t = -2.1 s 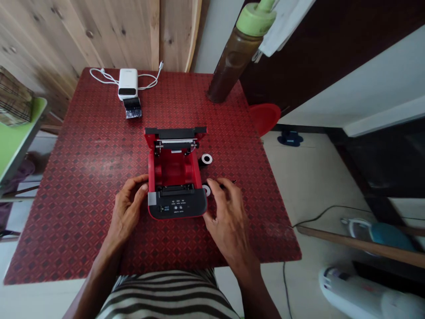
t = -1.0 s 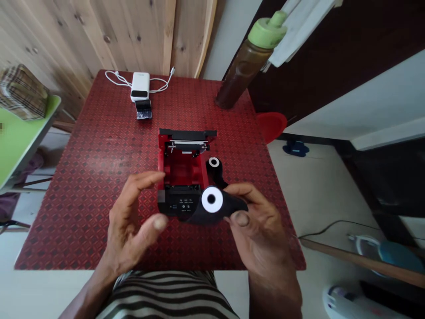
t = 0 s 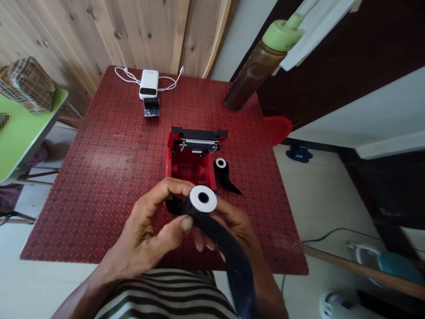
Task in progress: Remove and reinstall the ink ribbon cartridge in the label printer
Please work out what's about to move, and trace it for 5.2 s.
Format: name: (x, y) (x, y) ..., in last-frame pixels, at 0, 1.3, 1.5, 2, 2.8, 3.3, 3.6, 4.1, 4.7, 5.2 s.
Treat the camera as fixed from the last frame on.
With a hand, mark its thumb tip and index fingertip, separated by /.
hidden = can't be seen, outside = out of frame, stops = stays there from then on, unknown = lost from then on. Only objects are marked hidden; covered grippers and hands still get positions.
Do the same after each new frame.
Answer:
red and black label printer: (192, 170) (192, 170) (192, 170) (192, 170) (192, 170) (196, 179) stops
black ribbon roll with white core: (203, 204) (188, 175) (186, 174) (186, 174) (188, 173) (192, 179) hidden hidden hidden hidden
left hand: (193, 213)/(196, 202) (162, 161)/(165, 162) (160, 161)/(162, 160) (159, 162)/(160, 160) (158, 158)/(158, 156) (172, 130)/(178, 147) (177, 167)/(169, 146) (178, 172)/(169, 148) (172, 179)/(169, 159) (171, 190)/(168, 162)
right hand: (200, 213)/(183, 207) (190, 178)/(189, 178) (189, 175)/(186, 176) (190, 172)/(187, 173) (196, 176)/(192, 183) (209, 191)/(201, 196) (210, 196)/(198, 199) (216, 193)/(212, 176) (225, 206)/(228, 186) (212, 215)/(216, 192)

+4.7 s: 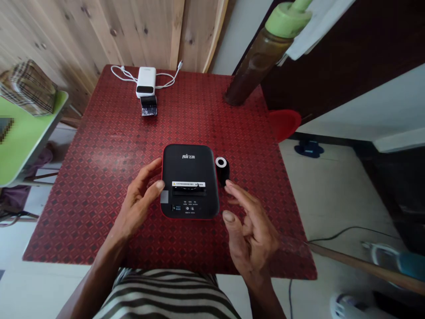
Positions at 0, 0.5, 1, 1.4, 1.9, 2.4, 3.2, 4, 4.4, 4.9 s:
black ribbon roll with white core: hidden hidden hidden (185, 180) (185, 180) (181, 175) (252, 196) (222, 203) stops
black ribbon roll with white core: (222, 167) (222, 167) (222, 167) (222, 167) (222, 167) (222, 167) (222, 167) (222, 167) (221, 164) (248, 156)
left hand: (166, 181)/(164, 160) (166, 193)/(163, 163) (167, 190)/(164, 163) (168, 191)/(164, 162) (151, 184)/(161, 167) (150, 184)/(160, 169) (154, 184)/(161, 170) stops
right hand: (222, 209)/(225, 188) (209, 218)/(213, 194) (207, 218)/(215, 194) (209, 220)/(217, 194) (187, 175)/(180, 182) (185, 169)/(179, 171) (247, 199)/(251, 188) (258, 208)/(250, 200) (221, 171)/(218, 156) (238, 163)/(235, 149)

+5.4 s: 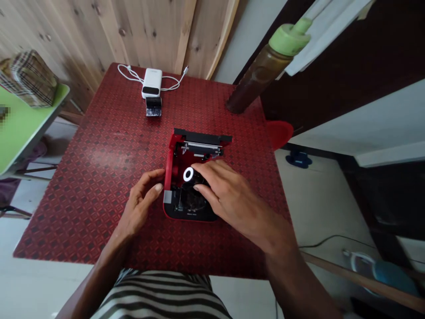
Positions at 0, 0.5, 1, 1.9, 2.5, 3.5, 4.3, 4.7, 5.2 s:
left hand: (164, 182)/(167, 173) (165, 183)/(167, 173) (165, 182)/(167, 173) (165, 180)/(167, 174) (176, 127)/(184, 123) (180, 182)/(175, 157) (170, 192)/(167, 167) stops
right hand: (198, 182)/(188, 179) (189, 175)/(182, 175) (196, 174)/(177, 170) (196, 184)/(191, 197) (207, 185)/(194, 186) (209, 198)/(200, 195) (218, 210)/(225, 192) (206, 214)/(225, 190) (207, 214)/(232, 185)

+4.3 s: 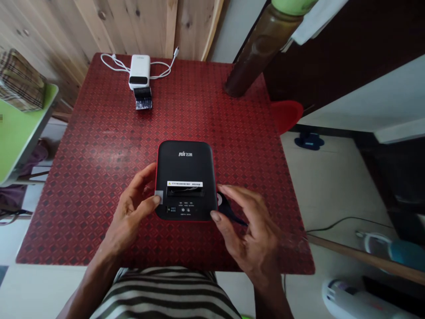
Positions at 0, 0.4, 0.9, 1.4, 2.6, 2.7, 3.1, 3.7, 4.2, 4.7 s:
black ribbon roll with white core: (220, 201) (220, 201) (220, 201) (220, 201) (220, 201) (220, 201) (220, 201) (218, 197) (230, 219) (169, 176)
black ribbon roll with white core: hidden hidden (183, 179) (183, 179) (242, 157) (231, 157) (216, 152) stops
left hand: (160, 193)/(157, 165) (162, 190)/(157, 164) (162, 189)/(159, 163) (148, 180)/(154, 165) (151, 176)/(157, 171) (152, 175)/(157, 171) (151, 174)/(156, 169) (152, 175)/(156, 169) stops
right hand: (213, 208)/(219, 189) (201, 214)/(220, 187) (201, 213)/(227, 181) (201, 177)/(185, 176) (236, 165)/(240, 152) (229, 163)/(233, 151) (210, 159)/(211, 148) (216, 202)/(209, 184) (227, 220)/(224, 208) (190, 174)/(176, 171)

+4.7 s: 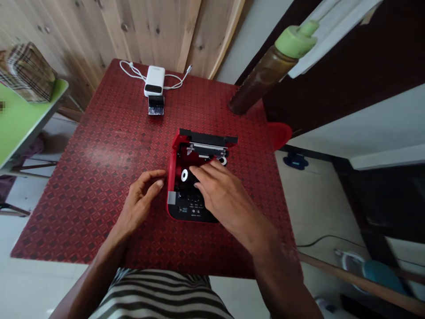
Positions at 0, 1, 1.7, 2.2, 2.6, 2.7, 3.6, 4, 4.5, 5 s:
black ribbon roll with white core: (189, 177) (190, 176) (200, 183) hidden hidden hidden hidden hidden hidden (193, 179)
left hand: (165, 179)/(167, 174) (167, 180)/(168, 176) (184, 141)/(182, 153) (182, 181)/(172, 158) (183, 182)/(177, 159) (183, 181)/(177, 159) (176, 190)/(170, 169) (171, 191)/(170, 167) (175, 188)/(172, 167) (175, 191)/(176, 167)
right hand: (200, 179)/(186, 174) (198, 194)/(186, 192) (211, 203)/(198, 203) (208, 206)/(197, 202) (213, 204)/(215, 184) (212, 205)/(213, 185) (201, 221)/(231, 195) (198, 219)/(230, 193) (198, 218)/(228, 194) (197, 217)/(225, 193)

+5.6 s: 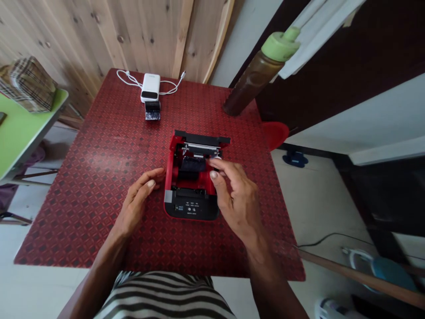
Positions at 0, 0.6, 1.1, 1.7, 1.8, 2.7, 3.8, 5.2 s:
black ribbon roll with white core: (192, 167) (184, 179) (184, 178) (242, 198) (231, 206) (219, 204) hidden hidden
black ribbon roll with white core: (218, 163) (218, 163) (218, 163) (218, 163) (218, 163) (218, 163) (197, 178) (185, 178)
left hand: (154, 180)/(165, 171) (150, 178)/(164, 175) (151, 179)/(162, 175) (153, 180)/(163, 175) (153, 180)/(163, 176) (155, 177)/(160, 175) (159, 180)/(163, 177) (164, 182)/(166, 179)
right hand: (214, 172)/(207, 164) (189, 181)/(182, 179) (186, 175)/(185, 176) (237, 206)/(234, 195) (228, 211)/(223, 202) (252, 195)/(247, 198) (201, 184)/(193, 182) (190, 175)/(182, 180)

